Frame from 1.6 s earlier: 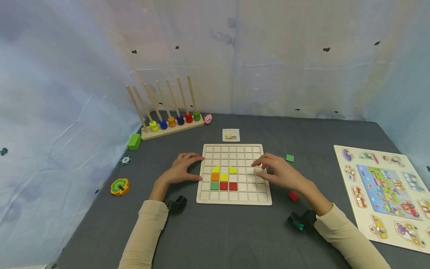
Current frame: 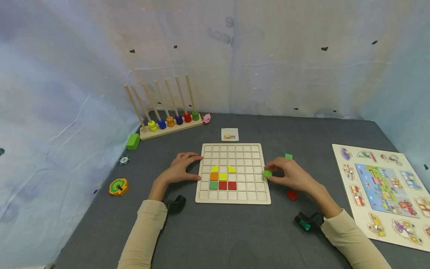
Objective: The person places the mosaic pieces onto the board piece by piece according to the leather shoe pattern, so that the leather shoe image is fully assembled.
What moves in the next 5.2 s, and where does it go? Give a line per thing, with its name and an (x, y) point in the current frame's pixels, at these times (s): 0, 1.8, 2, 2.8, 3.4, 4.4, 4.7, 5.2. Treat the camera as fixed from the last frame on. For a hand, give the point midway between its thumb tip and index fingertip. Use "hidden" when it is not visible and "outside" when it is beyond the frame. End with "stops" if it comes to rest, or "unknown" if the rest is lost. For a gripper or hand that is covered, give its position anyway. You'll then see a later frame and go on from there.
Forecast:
light green square tile: (267, 173) (242, 186) stops
green square tile: (290, 182) (290, 182) (290, 182) (290, 182) (287, 178) (252, 186) stops
right hand: (265, 175) (244, 184) (254, 179) (285, 180) (284, 179) (251, 189) stops

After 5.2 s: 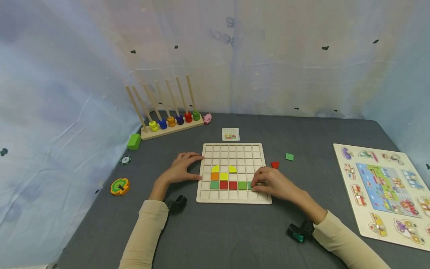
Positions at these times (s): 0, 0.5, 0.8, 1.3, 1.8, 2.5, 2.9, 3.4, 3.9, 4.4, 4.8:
green square tile: (290, 157) (290, 157) (290, 157) (289, 157) (279, 157) (236, 175) (233, 177) stops
right hand: (251, 191) (269, 168) (282, 159) (285, 157) (275, 158) (234, 179) (232, 183) (233, 179) (257, 170) (278, 181) (285, 190)

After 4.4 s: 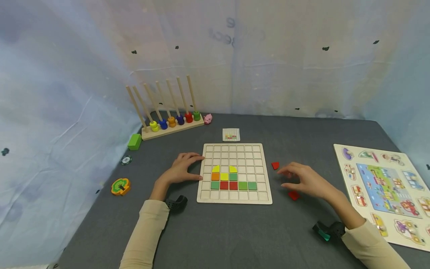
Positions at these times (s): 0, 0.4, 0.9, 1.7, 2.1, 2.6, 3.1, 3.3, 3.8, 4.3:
red square tile: (294, 195) (294, 195) (294, 195) (259, 181) (243, 177) stops
right hand: (279, 181) (285, 190) (288, 195) (254, 182) (240, 179) (239, 180) (252, 167) (261, 164) (273, 165) (267, 164)

